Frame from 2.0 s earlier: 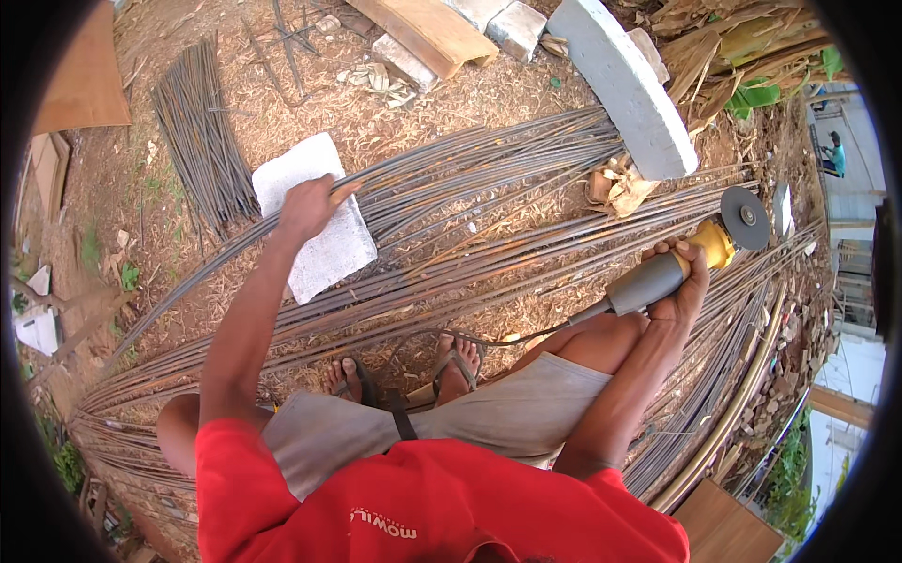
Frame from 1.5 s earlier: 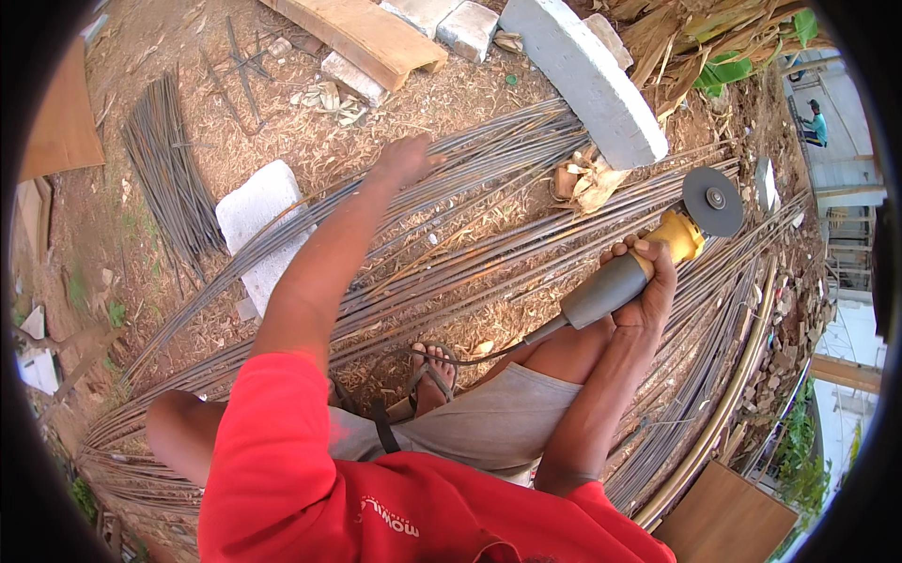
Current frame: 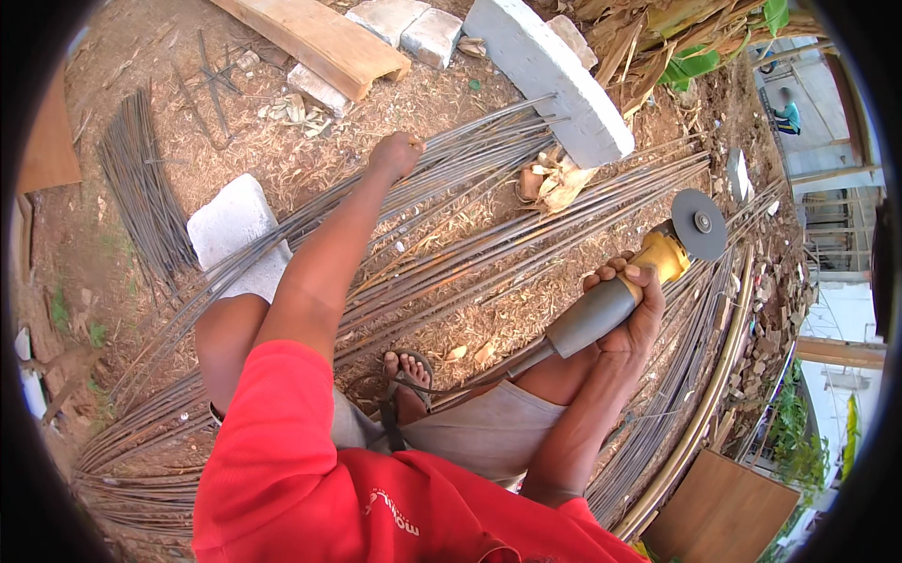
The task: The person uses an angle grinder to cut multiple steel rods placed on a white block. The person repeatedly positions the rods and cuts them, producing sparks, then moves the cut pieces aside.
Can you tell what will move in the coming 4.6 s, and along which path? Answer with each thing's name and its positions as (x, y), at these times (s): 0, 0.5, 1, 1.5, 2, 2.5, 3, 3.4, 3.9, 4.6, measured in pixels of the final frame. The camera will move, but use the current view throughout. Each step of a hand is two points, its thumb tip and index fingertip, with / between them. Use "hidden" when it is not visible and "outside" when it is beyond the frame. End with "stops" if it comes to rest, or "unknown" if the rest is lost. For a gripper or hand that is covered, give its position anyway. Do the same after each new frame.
yellow and grey angle grinder: (643, 273) (634, 268) (624, 258) (538, 193) (479, 198) (381, 246) (359, 268) (354, 277) (354, 275) (358, 262)
bundle of steel rods: (331, 200) (332, 201) (307, 218) (266, 244) (250, 258) (244, 267) (245, 265) (240, 270) stops
left hand: (425, 149)/(414, 148) (417, 160)/(405, 157) (410, 197)/(387, 161) (312, 229)/(297, 217) (268, 259)/(244, 231) (258, 272)/(244, 260) (260, 270)/(244, 257) (260, 271)/(248, 260) (262, 272)/(252, 267) (268, 268)/(259, 262)
right hand: (628, 268)/(626, 253) (618, 265)/(621, 250) (610, 248)/(609, 239) (521, 187)/(519, 183) (450, 204)/(459, 198) (364, 263)/(372, 252) (348, 289)/(351, 275) (345, 297)/(347, 285) (342, 295)/(348, 286) (349, 281)/(354, 269)

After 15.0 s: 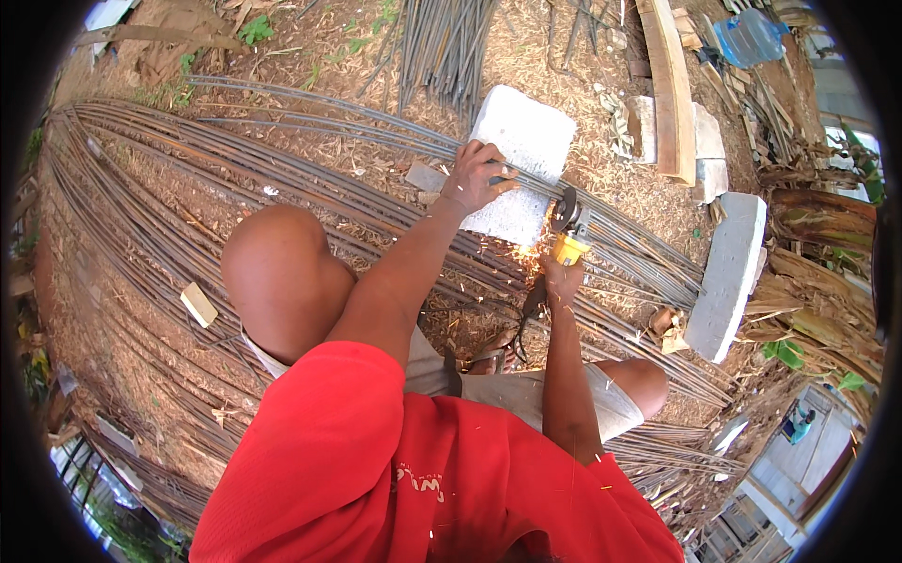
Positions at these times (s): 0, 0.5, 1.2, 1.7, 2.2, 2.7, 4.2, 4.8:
yellow and grey angle grinder: (565, 253) (566, 251) (567, 250) (567, 250) (567, 250) (569, 247) (563, 265) (637, 281)
right hand: (545, 253)/(556, 247) (543, 250)/(557, 243) (546, 251)/(559, 247) (545, 249)/(559, 245) (546, 247)/(559, 241) (549, 248)/(560, 240) (545, 265)/(555, 261) (623, 269)/(630, 266)

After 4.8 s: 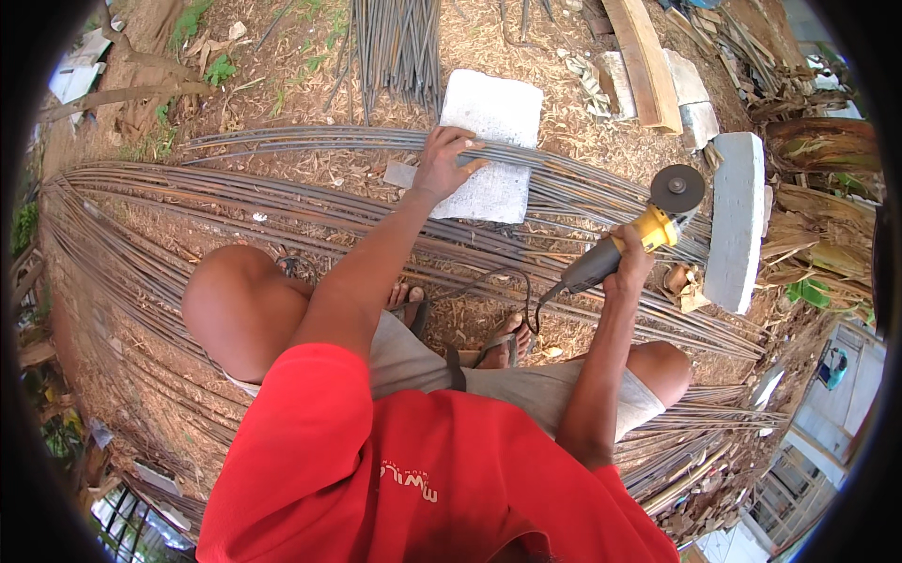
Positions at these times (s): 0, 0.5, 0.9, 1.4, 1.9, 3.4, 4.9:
yellow and grey angle grinder: (636, 239) (727, 300) (714, 336) (712, 365) (709, 362) (711, 372) (711, 353)
bundle of steel rods: (451, 145) (368, 136) (436, 136) (528, 174) (539, 183) (573, 196) (570, 200)
left hand: (485, 164)/(482, 145) (401, 158)/(385, 133) (465, 147)/(454, 141) (631, 203)/(627, 207) (610, 215)/(608, 197) (652, 227)/(659, 212) (544, 305)/(555, 298)
right hand: (619, 229)/(627, 225) (717, 288)/(719, 288) (707, 325)/(708, 325) (709, 353)/(709, 350) (707, 350)/(704, 347) (710, 363)/(709, 358) (710, 341)/(706, 339)

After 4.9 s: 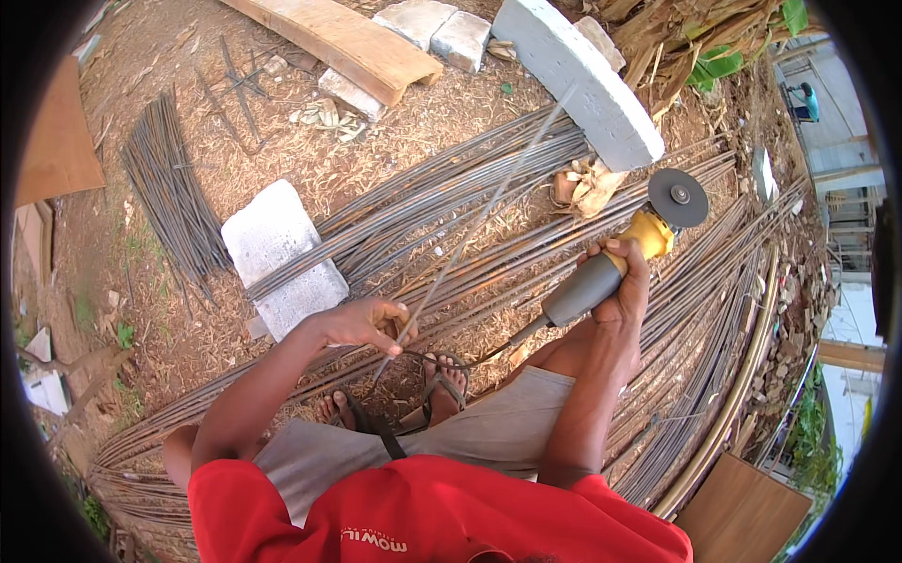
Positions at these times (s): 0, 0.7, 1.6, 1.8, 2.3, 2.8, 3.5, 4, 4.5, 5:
yellow and grey angle grinder: (629, 251) (604, 238) (596, 248) (633, 291) (649, 315) (616, 276) (523, 244) (408, 279) (399, 285) (391, 287)
bundle of steel rods: (416, 208) (416, 208) (416, 208) (416, 208) (416, 208) (416, 208) (396, 222) (385, 220) (402, 216) (404, 215)
single steel rod: (472, 234) (369, 232) (200, 149) (208, 138) (225, 144) stops
left hand: (400, 357)/(415, 337) (319, 268)/(304, 249) (256, 178)/(249, 179) (263, 164)/(253, 170) (251, 146)/(255, 145) (287, 84)/(270, 85) (311, 276)/(300, 260) (311, 271)/(302, 258) (314, 269)/(306, 261) (314, 269)/(309, 265)
right hand: (613, 241)/(611, 241) (594, 225)/(588, 228) (578, 241)/(580, 239) (619, 281)/(622, 278) (632, 314)/(637, 305) (595, 281)/(604, 266) (504, 258)/(511, 249) (394, 296)/(395, 283) (387, 300)/(390, 289) (381, 302)/(384, 293)

